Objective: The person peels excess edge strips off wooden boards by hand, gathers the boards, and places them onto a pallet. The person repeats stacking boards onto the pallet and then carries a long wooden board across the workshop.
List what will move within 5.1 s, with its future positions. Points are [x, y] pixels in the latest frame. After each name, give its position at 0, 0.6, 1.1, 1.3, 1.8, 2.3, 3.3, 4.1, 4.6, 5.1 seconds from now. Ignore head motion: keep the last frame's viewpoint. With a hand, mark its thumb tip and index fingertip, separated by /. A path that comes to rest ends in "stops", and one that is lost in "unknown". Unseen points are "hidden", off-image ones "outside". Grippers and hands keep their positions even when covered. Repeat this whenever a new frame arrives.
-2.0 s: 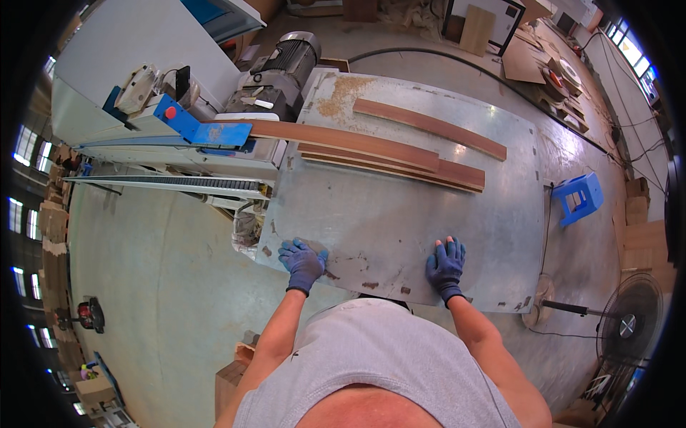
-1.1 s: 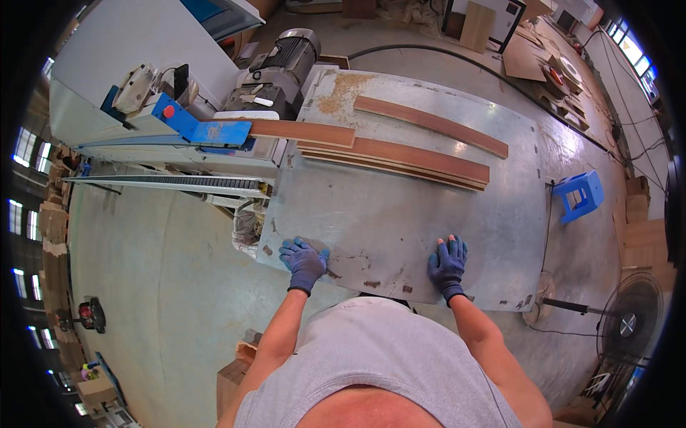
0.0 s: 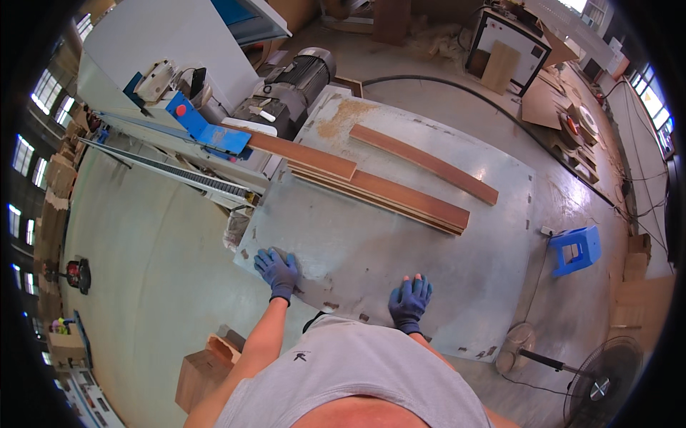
right hand: [399, 291]/[408, 279] [398, 291]/[406, 279] [398, 291]/[407, 279] [398, 292]/[407, 279] [399, 291]/[407, 279] [398, 291]/[407, 279] [385, 267]/[386, 255] stops

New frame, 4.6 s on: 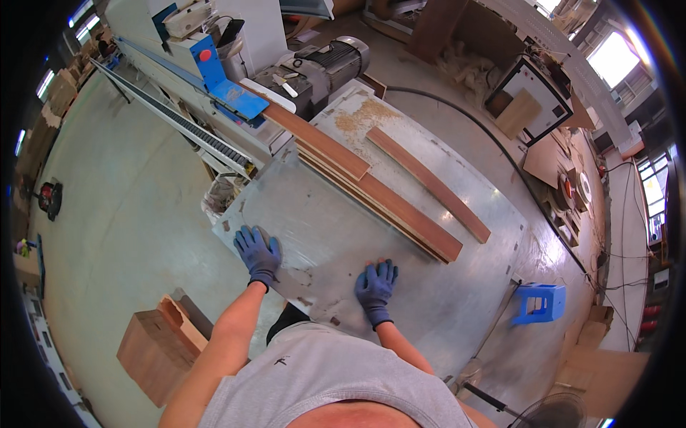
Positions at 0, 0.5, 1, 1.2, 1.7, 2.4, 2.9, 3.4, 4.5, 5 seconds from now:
stack of long brown wooden boards: [381, 200] [381, 200] [381, 200] [381, 200] [381, 200] [371, 192] [381, 188] [370, 190] [321, 301] [315, 291]
right hand: [365, 275]/[369, 264] [365, 276]/[370, 264] [366, 276]/[370, 264] [366, 275]/[370, 263] [349, 201]/[355, 184] [423, 231]/[428, 209] [387, 193]/[390, 179] [371, 191]/[369, 189] [313, 313]/[304, 286] [328, 314]/[317, 275]

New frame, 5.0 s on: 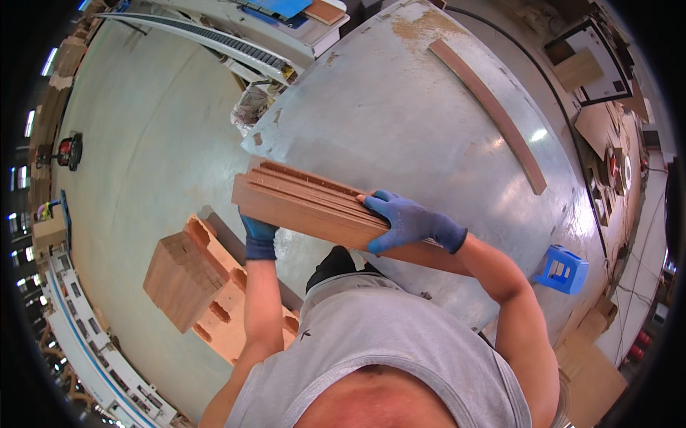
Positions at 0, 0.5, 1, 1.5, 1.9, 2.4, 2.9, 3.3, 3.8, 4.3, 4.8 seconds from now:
stack of long brown wooden boards: [354, 217] [385, 203] [382, 203] [390, 209] [391, 210] [389, 208] [393, 212] [399, 212] [394, 212] [369, 213] [316, 228]
left hand: [266, 200]/[259, 182] [279, 111]/[288, 106] [290, 121]/[307, 115] [296, 139]/[312, 128] [301, 146]/[317, 134] [306, 148]/[318, 136] [295, 151]/[313, 141] [332, 165]/[329, 145] [389, 199]/[385, 177] [319, 210]/[305, 194] [290, 248]/[305, 226]
right hand: [371, 252]/[359, 202] [377, 228]/[388, 192] [377, 231]/[391, 192] [390, 247]/[406, 203] [397, 251]/[413, 205] [400, 247]/[411, 204] [400, 245]/[412, 203] [399, 243]/[410, 203] [407, 249]/[415, 207] [386, 245]/[387, 210] [344, 254]/[331, 223]

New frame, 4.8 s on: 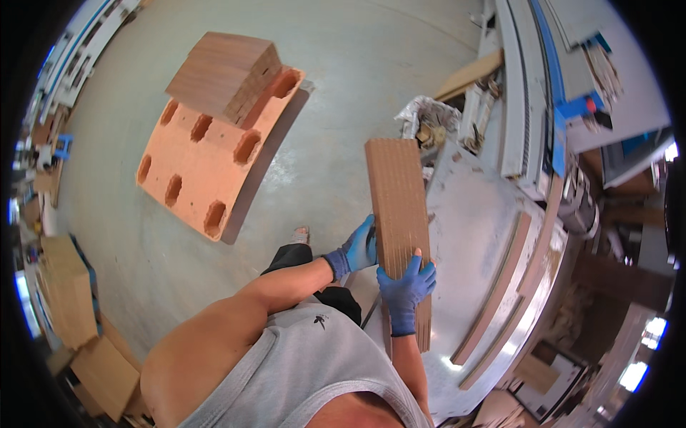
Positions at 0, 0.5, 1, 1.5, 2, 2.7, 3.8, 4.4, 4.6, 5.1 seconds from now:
stack of long brown wooden boards: [403, 235] [271, 134] [183, 125] [169, 121] [181, 114] [190, 113] [193, 107] [202, 111] stops
left hand: [369, 212]/[392, 221] [282, 147]/[306, 141] [183, 147]/[200, 141] [169, 135]/[179, 132] [185, 124]/[194, 125] [195, 122]/[200, 124] [207, 114]/[208, 120] stops
right hand: [385, 268]/[419, 250] [289, 185]/[322, 149] [188, 143]/[204, 128] [179, 139]/[191, 130] [197, 132]/[208, 131] [209, 128]/[216, 128] [222, 140]/[227, 137] [247, 138]/[247, 139] [245, 134]/[247, 138] [248, 135]/[255, 138]

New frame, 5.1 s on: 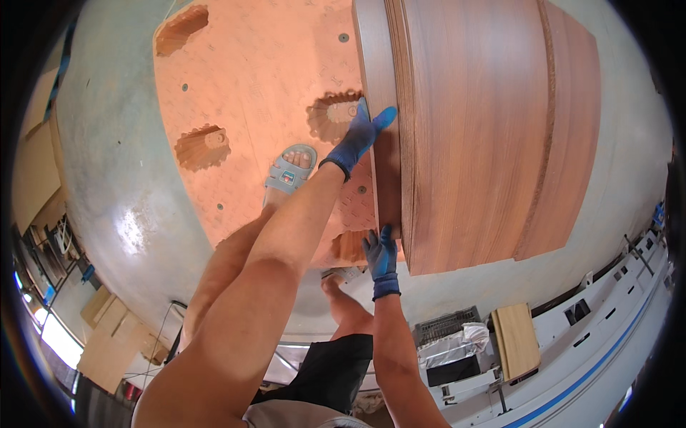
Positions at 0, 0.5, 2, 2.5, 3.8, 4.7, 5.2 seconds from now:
left hand: [396, 110]/[379, 96] [342, 181]/[340, 184] [237, 341]/[234, 337] [326, 365]/[320, 361] [403, 427]/[416, 427] stops
right hand: [385, 231]/[384, 222] [362, 288]/[362, 279] [322, 399]/[319, 395] [322, 424]/[325, 420] outside stops

